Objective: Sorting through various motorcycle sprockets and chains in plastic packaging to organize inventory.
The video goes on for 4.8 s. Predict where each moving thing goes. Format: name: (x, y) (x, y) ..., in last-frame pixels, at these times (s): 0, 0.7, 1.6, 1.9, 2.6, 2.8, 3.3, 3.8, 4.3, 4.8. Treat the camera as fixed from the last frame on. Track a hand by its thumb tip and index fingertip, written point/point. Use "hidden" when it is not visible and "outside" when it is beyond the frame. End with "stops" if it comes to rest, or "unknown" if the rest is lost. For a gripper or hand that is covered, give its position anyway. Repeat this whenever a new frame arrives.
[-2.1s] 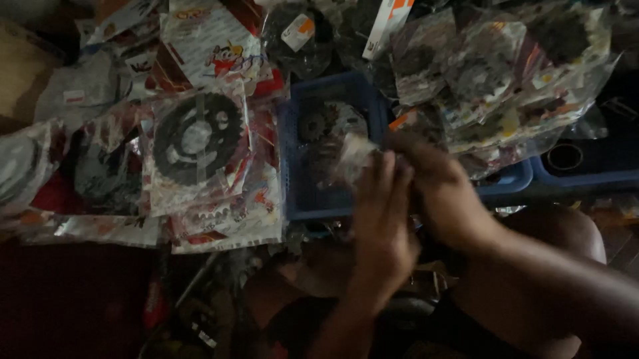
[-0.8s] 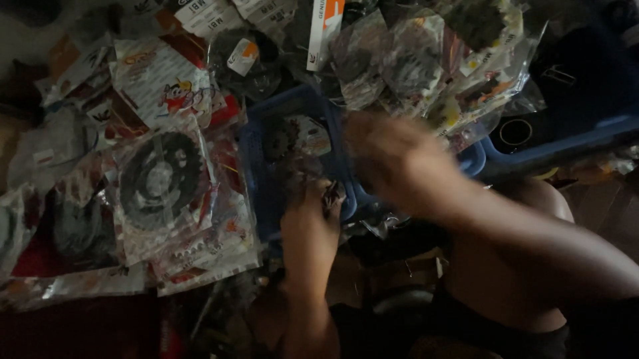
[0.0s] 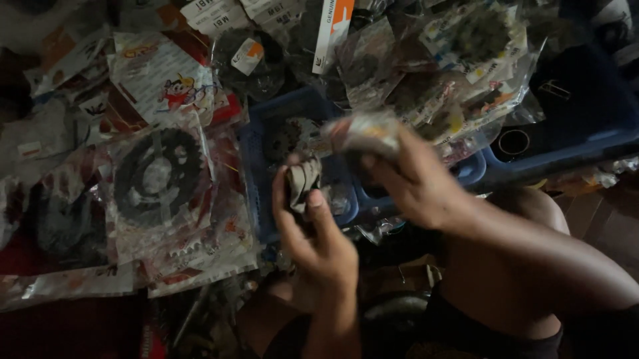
grey wiping rag: (303, 183) (414, 112) hidden hidden hidden hidden (358, 111) (367, 134) (347, 100) (364, 91)
small sprocket in white and red packet: (363, 140) (415, 136) (384, 133) (396, 125) (389, 121) (386, 125) (383, 139) (393, 134) (346, 65) (361, 68)
left hand: (313, 196)/(285, 171) (406, 129)/(408, 76) (364, 169)/(395, 162) (349, 131)/(364, 118) (360, 122)/(370, 96) (358, 111)/(368, 91) (353, 120)/(361, 93) (371, 157)/(375, 114) (348, 114)/(343, 82) (353, 111)/(358, 90)
right hand: (361, 162)/(353, 129) (432, 106)/(395, 97) (419, 96)/(392, 111) (413, 117)/(391, 103) (412, 98)/(384, 102) (408, 96)/(380, 101) (404, 99)/(377, 120) (401, 101)/(384, 101) (356, 38)/(322, 60) (377, 61)/(345, 61)

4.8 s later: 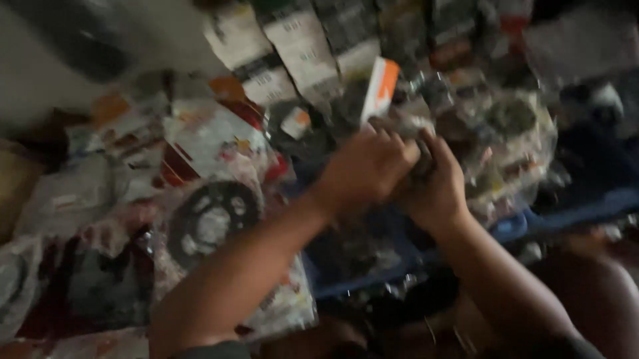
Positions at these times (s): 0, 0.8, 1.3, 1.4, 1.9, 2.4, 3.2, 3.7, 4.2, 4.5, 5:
grey wiping rag: (421, 158) (407, 225) (408, 217) (398, 204) (402, 170) (423, 239) (452, 195) (465, 205) (438, 198) (424, 194) (402, 188)
small sprocket in white and red packet: (409, 138) (418, 227) (426, 221) (419, 204) (411, 164) (450, 231) (469, 200) (445, 202) (457, 179) (459, 183) (436, 181)
left hand: (408, 175)/(416, 157) (386, 223)/(400, 205) (399, 218)/(395, 197) (402, 204)/(390, 183) (415, 178)/(391, 156) (434, 236)/(417, 222) (452, 201)/(450, 170) (453, 220)/(456, 189) (455, 206)/(462, 189) (471, 229)/(479, 199) (410, 185)/(395, 162)
right hand: (428, 133)/(398, 132) (428, 191)/(396, 188) (438, 175)/(398, 185) (434, 168)/(396, 171) (427, 167)/(404, 173) (481, 216)/(449, 211) (502, 151)/(456, 163) (467, 172)/(429, 193) (474, 146)/(449, 160) (490, 143)/(442, 151) (452, 190)/(435, 182)

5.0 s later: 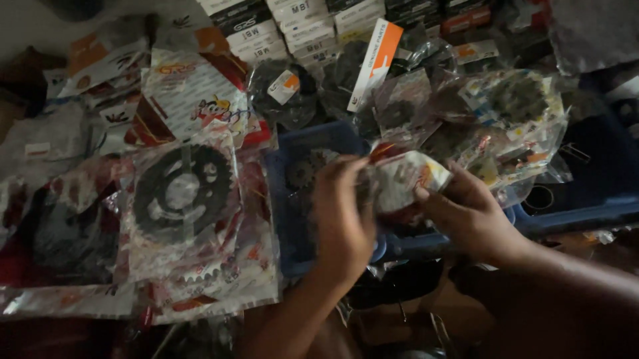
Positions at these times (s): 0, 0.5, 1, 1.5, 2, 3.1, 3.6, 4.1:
grey wiping rag: (363, 189) (332, 193) (306, 196) (310, 199) (364, 191) hidden hidden (329, 177)
small sprocket in white and red packet: (405, 182) (395, 192) (309, 209) (314, 209) stops
small black sprocket: hidden hidden (407, 213) (402, 217) (398, 195) (417, 209) (427, 197) (418, 205)
left hand: (373, 187)/(358, 162) (369, 206)/(375, 161) (313, 223)/(290, 183) (303, 219)/(298, 203) (372, 204)/(365, 179) (409, 258)/(413, 226) (418, 251)/(428, 218) (327, 183)/(324, 171)
right hand: (419, 193)/(404, 182) (416, 194)/(404, 183) (432, 189)/(417, 166) (408, 237)/(400, 185) (410, 213)/(419, 194) (449, 183)/(399, 193) (463, 170)/(404, 181) (432, 232)/(411, 173)

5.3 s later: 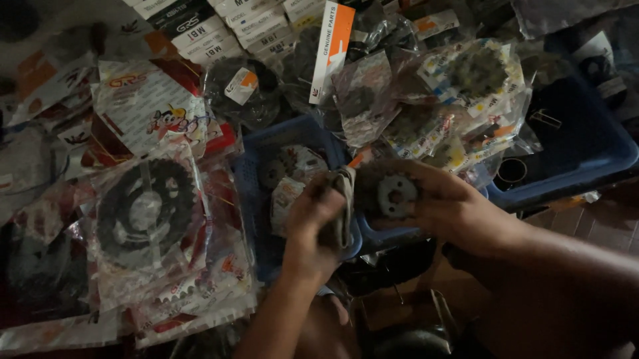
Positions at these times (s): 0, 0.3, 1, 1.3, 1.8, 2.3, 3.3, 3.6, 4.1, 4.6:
grey wiping rag: (340, 207) (336, 197) (376, 203) (390, 203) (388, 221) (379, 217) (385, 229) (357, 230) (312, 220) (310, 202)
small black sprocket: (393, 194) (395, 202) (390, 200) (400, 208) (403, 207) (404, 217) (389, 208) (375, 212) hidden hidden
left hand: (325, 194)/(336, 174) (342, 211)/(345, 184) (379, 214)/(373, 180) (383, 220)/(386, 195) (389, 235)/(384, 209) (377, 233)/(372, 214) (385, 236)/(387, 212) (374, 234)/(365, 210) (312, 230)/(295, 200) (318, 216)/(303, 191)
right hand: (407, 211)/(382, 170) (406, 225)/(373, 170) (402, 225)/(384, 164) (400, 236)/(380, 198) (424, 230)/(398, 179) (402, 226)/(399, 205) (407, 230)/(385, 194) (400, 223)/(377, 193) (403, 219)/(375, 191) (393, 224)/(374, 187)

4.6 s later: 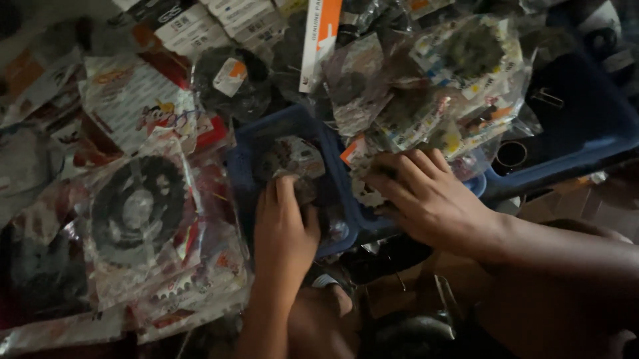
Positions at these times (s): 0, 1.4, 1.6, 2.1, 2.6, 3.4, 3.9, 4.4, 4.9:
grey wiping rag: (305, 191) (354, 183) (360, 178) (357, 179) (369, 199) (376, 198) (358, 229) (367, 213) (359, 229)
small grey metal sprocket: (381, 184) (368, 188) (375, 191) (369, 193) (378, 202) (384, 203) (372, 193) stops
left hand: (314, 206)/(298, 181) (347, 191)/(351, 165) (353, 197)/(362, 169) (347, 191)/(353, 168) (352, 203)/(370, 177) (357, 212)/(379, 186) (362, 238)/(368, 217) (369, 225)/(369, 204) (372, 229)/(362, 204)
right hand: (391, 211)/(370, 175) (395, 196)/(358, 161) (393, 180)/(358, 164) (381, 196)/(361, 177) (383, 217)/(364, 177) (387, 217)/(368, 177) (385, 200)/(366, 178) (384, 211)/(365, 179) (388, 208)/(365, 178)

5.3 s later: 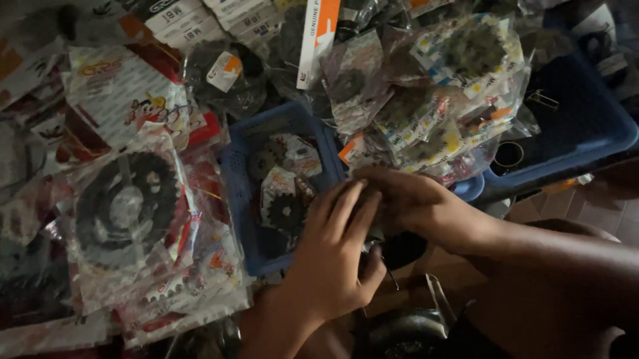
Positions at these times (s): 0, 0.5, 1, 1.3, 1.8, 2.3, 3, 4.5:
grey wiping rag: (371, 239) (336, 228) (374, 208) (362, 190) (326, 205) (327, 213) (365, 197) (330, 205)
small grey metal sprocket: (375, 199) (364, 206) (381, 203) (372, 191) (319, 207) (276, 208) stops
small dark metal sprocket: hidden hidden hidden hidden hidden (366, 185) (372, 197) (352, 213)
left hand: (374, 246)/(373, 194) (339, 225)/(342, 193) (354, 205)/(366, 172) (340, 205)/(357, 164) (312, 215)/(324, 174) (322, 222)/(317, 180) (350, 202)/(362, 168) (334, 213)/(333, 183)
right hand: (390, 219)/(362, 173) (374, 215)/(359, 212) (385, 214)/(367, 200) (388, 193)/(369, 184) (379, 206)/(364, 190) (380, 210)/(355, 177) (383, 172)/(361, 166) (374, 219)/(356, 210)

